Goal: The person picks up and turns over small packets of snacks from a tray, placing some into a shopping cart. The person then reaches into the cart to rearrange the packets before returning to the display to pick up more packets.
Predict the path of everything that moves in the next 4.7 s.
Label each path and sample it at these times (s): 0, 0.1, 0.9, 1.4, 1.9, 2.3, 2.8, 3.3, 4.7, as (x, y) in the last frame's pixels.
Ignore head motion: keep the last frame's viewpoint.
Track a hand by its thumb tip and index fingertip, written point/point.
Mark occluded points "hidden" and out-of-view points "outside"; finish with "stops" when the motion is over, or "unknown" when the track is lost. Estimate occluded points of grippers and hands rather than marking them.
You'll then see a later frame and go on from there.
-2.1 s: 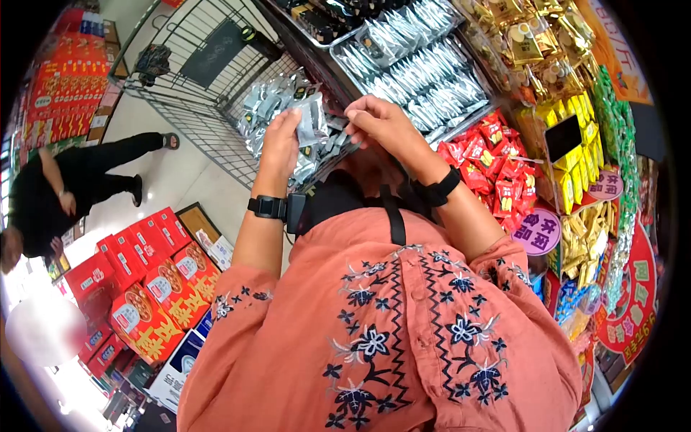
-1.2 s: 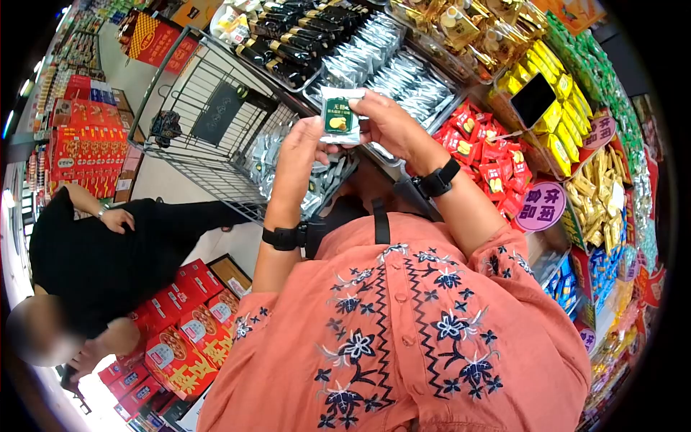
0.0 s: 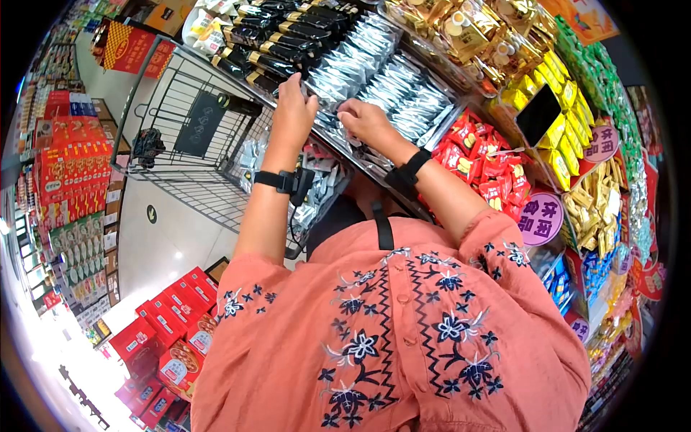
silver snack packet with green label: hidden hidden hidden hidden (286, 166) (312, 165) (314, 160) (320, 113) (319, 102)
left hand: (314, 97)/(299, 76) (317, 98)/(299, 75) (295, 186)/(289, 177) (299, 194)/(304, 185) (275, 171)/(274, 168) (289, 168)/(293, 166) (293, 162)/(296, 162) (303, 130)/(297, 127) (322, 105)/(302, 93)
right hand: (341, 116)/(341, 116) (341, 114)/(341, 113) (322, 146)/(322, 150) (318, 153)/(318, 157) (309, 155)/(306, 155) (320, 166)/(315, 165) (332, 165)/(333, 165) (333, 123)/(335, 115) (331, 115)/(332, 100)

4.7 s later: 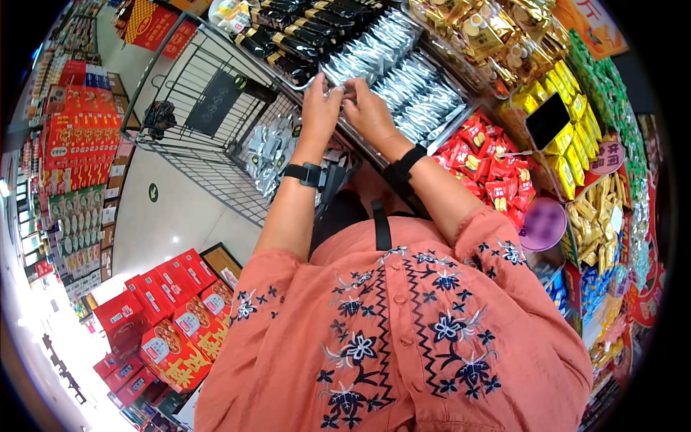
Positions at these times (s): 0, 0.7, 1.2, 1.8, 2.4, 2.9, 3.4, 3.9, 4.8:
silver snack packet with green label: hidden hidden hidden hidden hidden (304, 168) (312, 147) (330, 139) (336, 118)
left hand: (339, 88)/(321, 76) (332, 78)/(322, 78) (291, 118)/(290, 123) (313, 169)/(306, 164) (321, 167)/(319, 170) (292, 165)/(296, 168) (276, 148)/(295, 157) (308, 128)/(313, 129) (328, 135)/(329, 130)
right hand: (347, 98)/(349, 83) (348, 95)/(350, 87) (348, 115)/(347, 111) (329, 151)/(330, 153) (331, 149)/(331, 150) (327, 157)/(322, 144) (322, 152)/(322, 154) (343, 143)/(337, 146) (348, 129)/(343, 130)

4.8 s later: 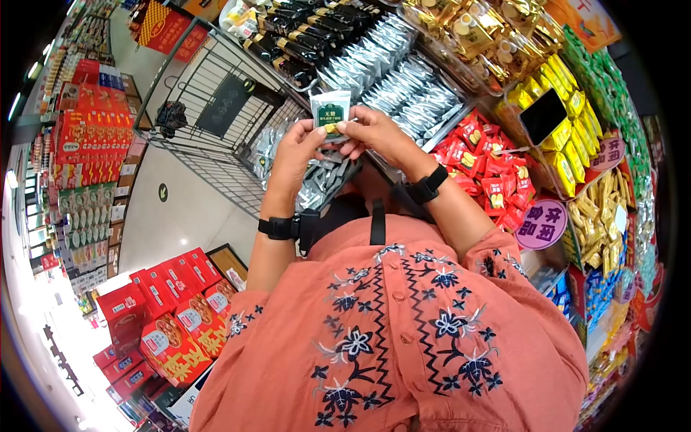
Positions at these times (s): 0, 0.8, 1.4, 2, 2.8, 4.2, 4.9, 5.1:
silver snack packet with green label: (330, 113) (330, 102) (330, 94) (335, 95) (325, 91) stops
silver snack packet with green label: hidden hidden hidden hidden hidden (298, 183) (288, 145) (296, 151)
left hand: (323, 129)/(325, 126) (317, 103)/(316, 92) (319, 86)/(310, 66) (330, 90)/(313, 67) (294, 159)/(290, 161) (292, 184)/(290, 179) (256, 151)/(270, 145) (277, 148)/(284, 147)
right hand: (341, 123)/(338, 125) (349, 105)/(350, 103) (343, 103)/(344, 105) (342, 101)/(344, 105) (333, 138)/(326, 135) (315, 153)/(318, 160) (299, 141)/(295, 137) (301, 140)/(297, 139)

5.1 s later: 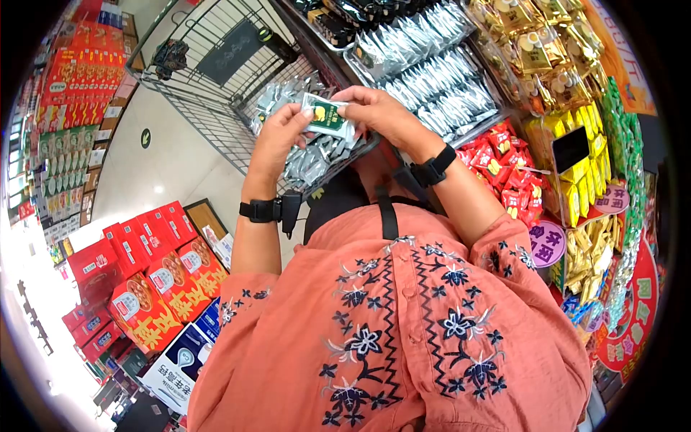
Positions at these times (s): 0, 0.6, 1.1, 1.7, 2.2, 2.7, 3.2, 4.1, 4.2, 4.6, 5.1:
silver snack packet with green label: (328, 117) (333, 114) (350, 102) (366, 62) (366, 64) (368, 63) (366, 68) (366, 65) (368, 64) (368, 64) (361, 67)
left hand: (306, 109)/(312, 109) (317, 114)/(319, 113) (341, 107)/(338, 101) (351, 55)/(361, 45) (352, 56)/(365, 47) (354, 54)/(364, 45) (352, 64)/(360, 53) (349, 61)/(360, 51) (353, 60)/(363, 48) (355, 63)/(364, 50) (344, 62)/(356, 52)
right hand: (340, 106)/(332, 103) (344, 98)/(338, 98) (363, 95)/(361, 94) (378, 81)/(376, 79) (371, 78)/(372, 84) (378, 75)/(379, 76) (381, 82)/(381, 81) (379, 76)/(381, 76) (380, 74)/(382, 75) (375, 77)/(380, 76) (377, 84)/(374, 80)

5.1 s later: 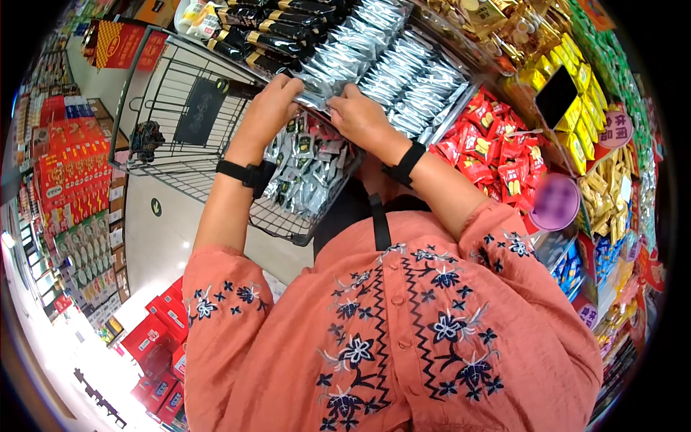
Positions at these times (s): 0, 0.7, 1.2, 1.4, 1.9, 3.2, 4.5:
silver snack packet with green label: (312, 100) (318, 99) (312, 91) (310, 93) (315, 93) (315, 95) (323, 87)
left hand: (295, 103)/(300, 90) (299, 98)/(308, 88) (304, 100)/(295, 78) (299, 93)/(279, 75) (304, 85)/(294, 76) (306, 84)/(290, 83) (305, 73)/(291, 64)
right hand: (334, 111)/(331, 106) (334, 111)/(332, 100) (330, 105)/(337, 102) (328, 103)/(336, 100) (329, 104)/(336, 103) (328, 104)/(338, 102) (337, 110)/(343, 96)

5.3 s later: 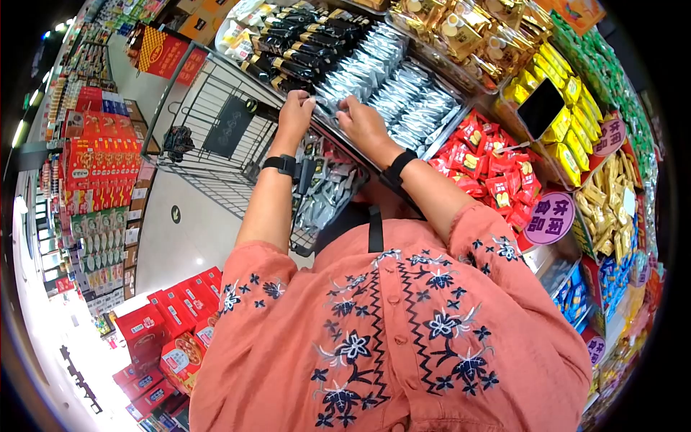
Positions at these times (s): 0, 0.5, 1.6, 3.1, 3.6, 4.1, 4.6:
left hand: (313, 99)/(306, 96) (321, 111)/(305, 103) (316, 115)/(306, 112) (314, 113)/(307, 108) (290, 159)/(290, 155) (307, 191)/(305, 187) (345, 191)/(337, 181)
right hand: (339, 114)/(344, 108) (339, 116)/(345, 115) (354, 122)/(355, 120) (375, 153)/(377, 154) (357, 144)/(358, 133) (344, 152)/(344, 155) (372, 152)/(371, 154)

